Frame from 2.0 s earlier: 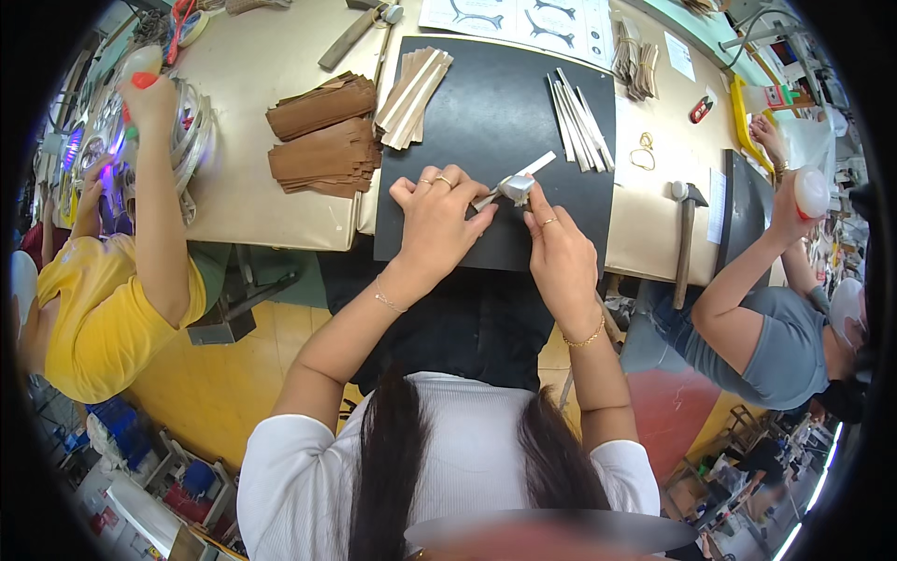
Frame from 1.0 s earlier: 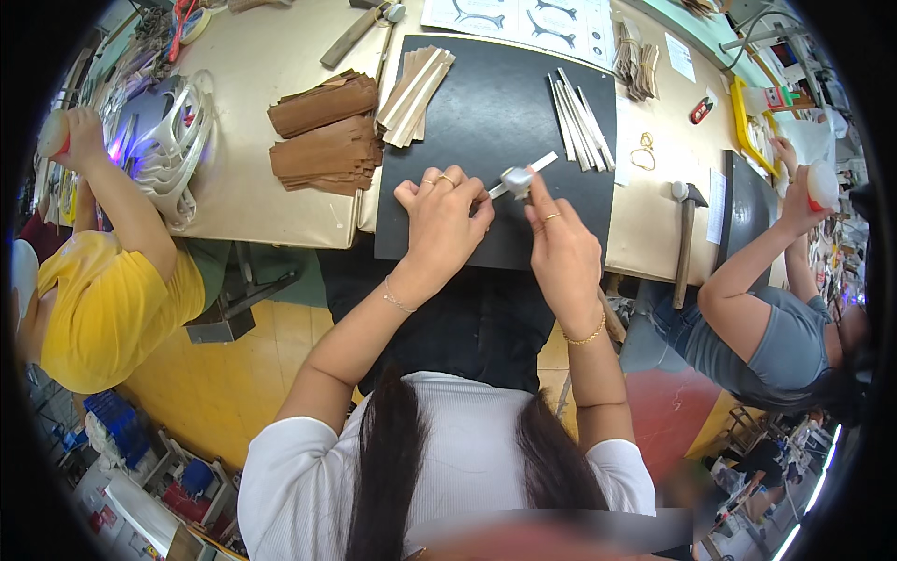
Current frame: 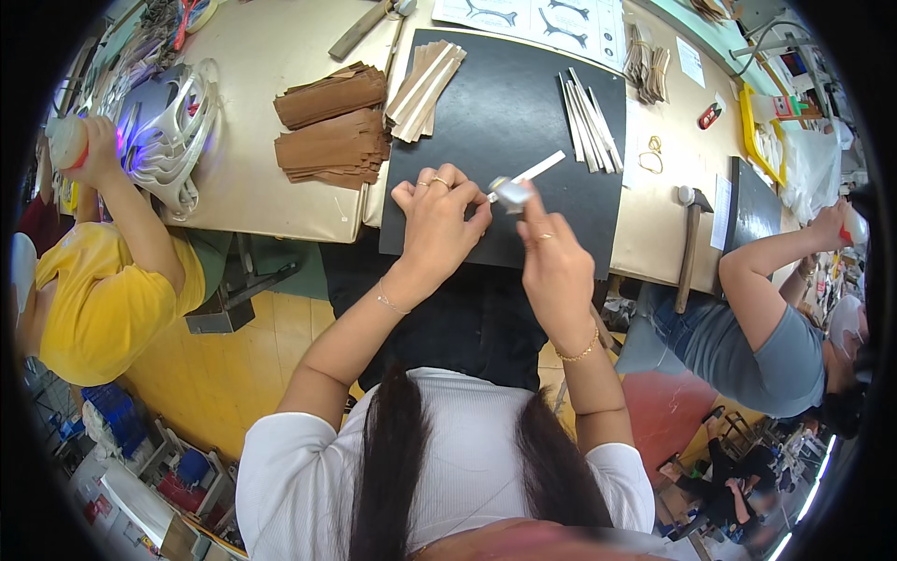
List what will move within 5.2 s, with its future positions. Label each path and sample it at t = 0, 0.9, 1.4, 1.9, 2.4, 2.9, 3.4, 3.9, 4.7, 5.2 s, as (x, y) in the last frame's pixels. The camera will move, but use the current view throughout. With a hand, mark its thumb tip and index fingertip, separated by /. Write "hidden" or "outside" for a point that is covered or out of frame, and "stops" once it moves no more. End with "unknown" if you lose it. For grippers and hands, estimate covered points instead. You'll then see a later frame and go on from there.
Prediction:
metal hammer with taped head: (513, 195) (522, 195) (619, 216) (613, 220) (585, 210) (574, 207) (559, 199) (557, 192) (545, 179) (555, 190)
narrow cream leather strip: (527, 175) (525, 176) (540, 179) (565, 121) stops
narrow cream and tan leather strip: hidden hidden hidden hidden (461, 70) (459, 165) (517, 193) (525, 192) stops
left hand: (482, 209)/(476, 205) (474, 211)/(471, 198) (519, 220)/(534, 196) (472, 91)/(466, 68) (461, 80)/(448, 78) (476, 164)/(455, 155) (509, 192)/(519, 177) (509, 201)/(525, 188) (517, 209)/(524, 190) (522, 193)/(517, 189)
right hand: (519, 223)/(519, 179) (528, 225)/(533, 175) (618, 239)/(630, 209) (611, 246)/(622, 216) (587, 234)/(596, 200) (580, 233)/(588, 199) (564, 225)/(572, 188) (562, 219)/(572, 181) (554, 208)/(559, 169) (561, 220)/(571, 179)

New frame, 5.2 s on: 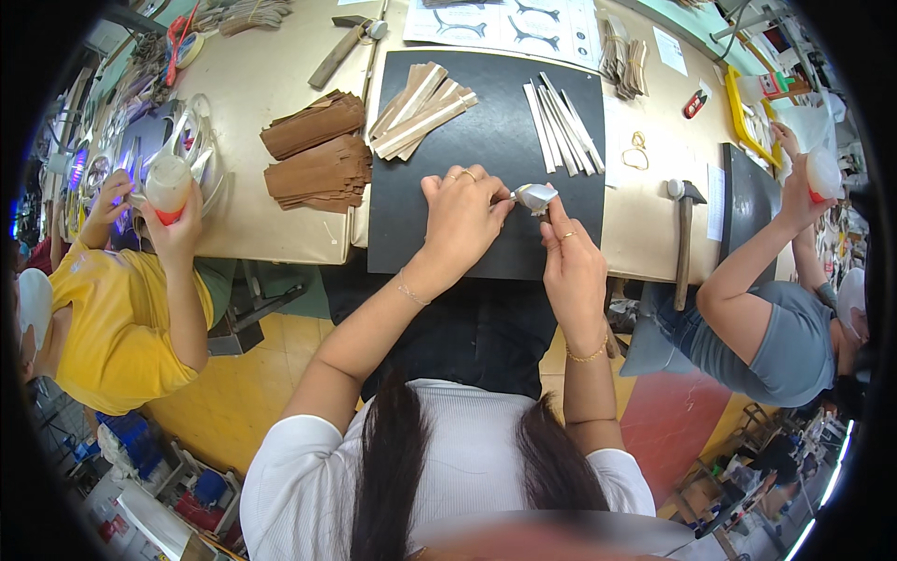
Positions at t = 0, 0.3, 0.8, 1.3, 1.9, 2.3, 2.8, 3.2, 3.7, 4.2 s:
narrow cream and tan leather strip: (509, 199) (505, 201) (498, 204) (492, 208) (509, 197) (507, 197) (504, 198) (494, 203) (499, 198) (488, 208)

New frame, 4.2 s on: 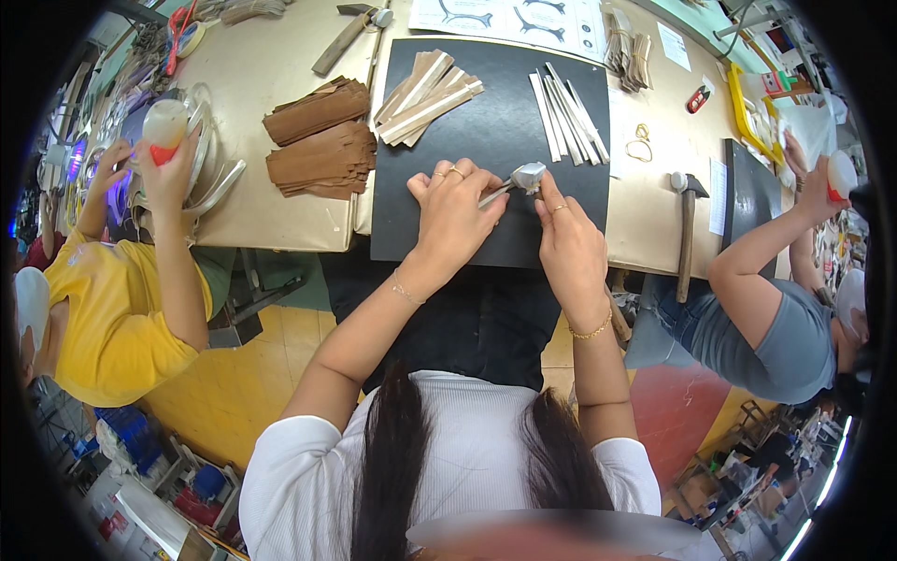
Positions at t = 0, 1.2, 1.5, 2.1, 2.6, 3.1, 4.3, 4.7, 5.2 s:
narrow cream and tan leather strip: (492, 196) (496, 188) (506, 180) (498, 184) (504, 182) (493, 190) (498, 186) (493, 189) (502, 181)
right hand: (542, 206)/(544, 172) (546, 202)/(548, 170) (543, 200)/(546, 159) (534, 200)/(534, 161) (537, 204)/(538, 160) (526, 210)/(525, 168) (531, 206)/(531, 163) stops

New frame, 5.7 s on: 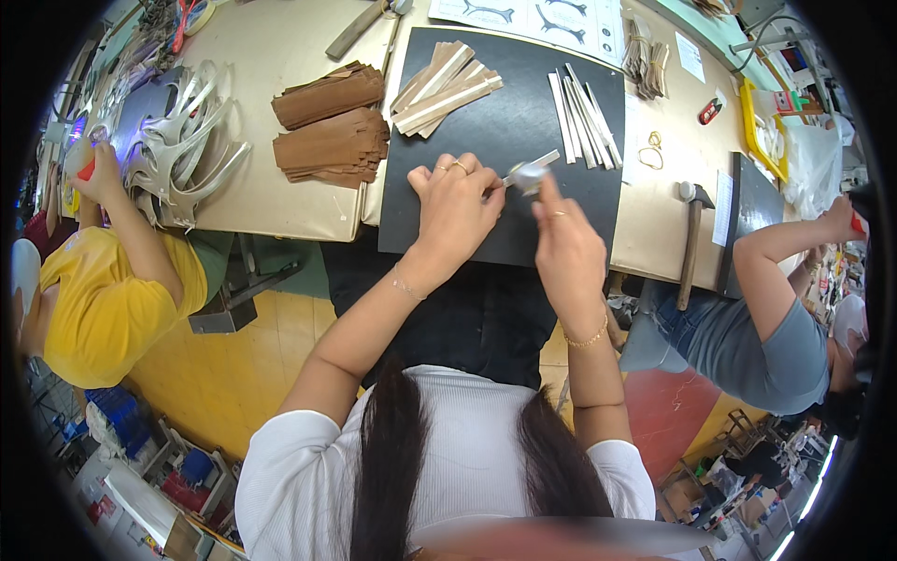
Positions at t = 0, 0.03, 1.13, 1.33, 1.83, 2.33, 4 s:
metal hammer with taped head: (527, 178) (522, 179) (528, 171) (531, 170) (545, 162) (536, 165) (554, 155)
narrow cream and tan leather strip: (542, 161) (542, 161) (545, 152) (545, 152) (515, 171) (511, 173) (520, 165)
right hand: (538, 206)/(543, 163) (534, 209)/(534, 167) (541, 200)/(544, 166) (544, 195)/(547, 157) (545, 196)/(557, 148) (535, 199)/(541, 154) (552, 190)/(560, 146)

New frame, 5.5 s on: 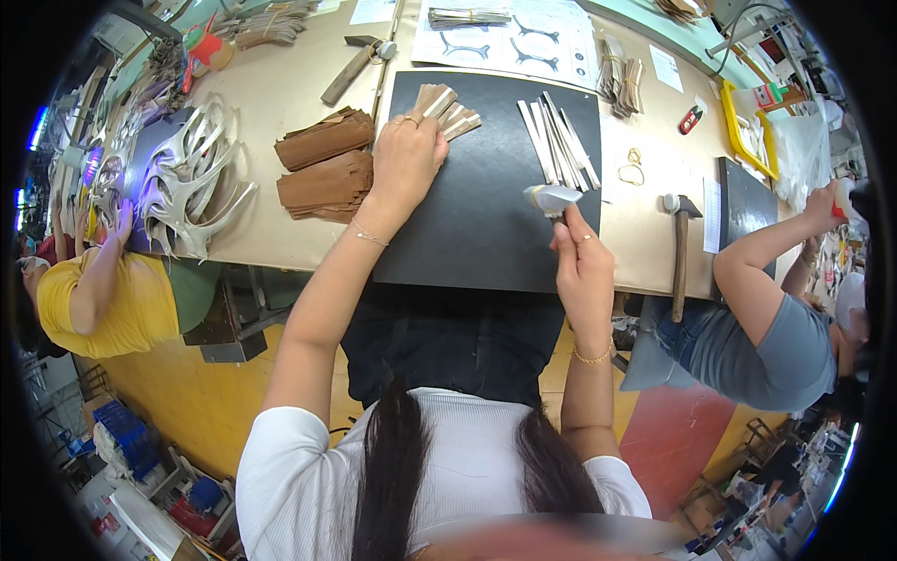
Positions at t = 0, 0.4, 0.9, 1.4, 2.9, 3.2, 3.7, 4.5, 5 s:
metal hammer with taped head: (554, 201) (467, 125) (484, 130) (528, 207) (521, 198) (521, 204) (516, 203) (530, 194) (518, 196)
tan leather strip with cream stripe: (457, 128) (442, 134) (458, 184) (492, 209) (492, 210) (492, 206) (488, 207) (501, 203) (493, 205)
left hand: (439, 134)/(432, 132) (431, 138)/(425, 136) (448, 196)/(438, 189) (485, 214)/(493, 198) (497, 218)/(494, 207) (495, 212)/(490, 207) stops
right hand: (556, 223)/(560, 194) (480, 143)/(478, 117) (498, 154)/(498, 125) (537, 232)/(539, 197) (530, 225)/(533, 185) (530, 230)/(533, 189) (525, 229)/(528, 189) (532, 226)/(537, 185) (527, 221)/(529, 185)

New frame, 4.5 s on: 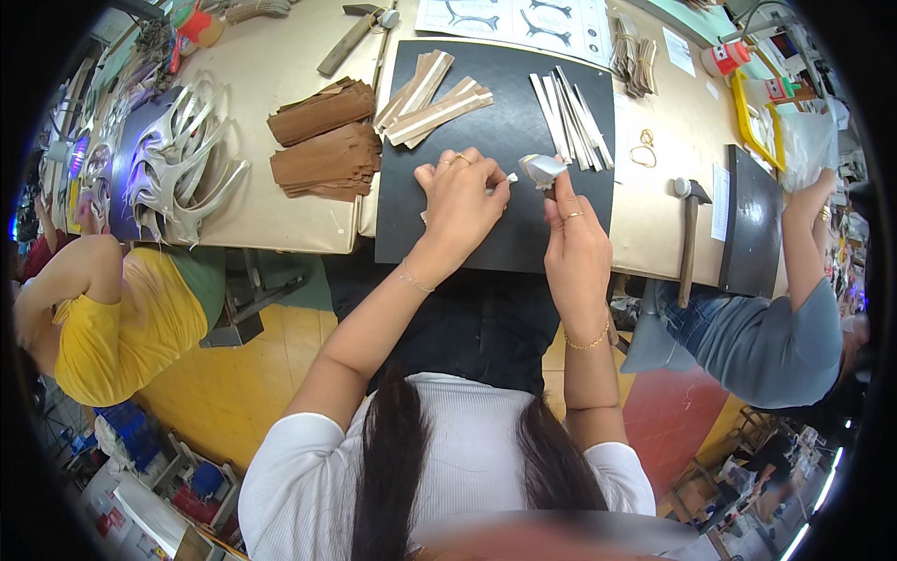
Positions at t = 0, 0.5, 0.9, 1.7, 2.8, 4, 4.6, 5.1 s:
metal hammer with taped head: (542, 171) (528, 173) (531, 173) (529, 169) (520, 173) (524, 165) (512, 172) (512, 176)
tan leather strip with cream stripe: (509, 180) (500, 181) (497, 183) (494, 184) (490, 187) (501, 174) (491, 178) (494, 181)
left hand: (502, 187)/(496, 186) (503, 185)/(496, 183) (498, 188)/(492, 186) (503, 186)/(496, 180) (490, 193)/(484, 191) (492, 186)/(487, 185) (489, 188)/(484, 190) (484, 192)/(479, 193)
right hand: (544, 205)/(551, 162) (537, 200)/(540, 161) (539, 199)/(542, 161) (540, 199)/(543, 165) (533, 201)/(534, 161) (536, 192)/(538, 150) (524, 197)/(525, 158) (521, 207)/(520, 163)

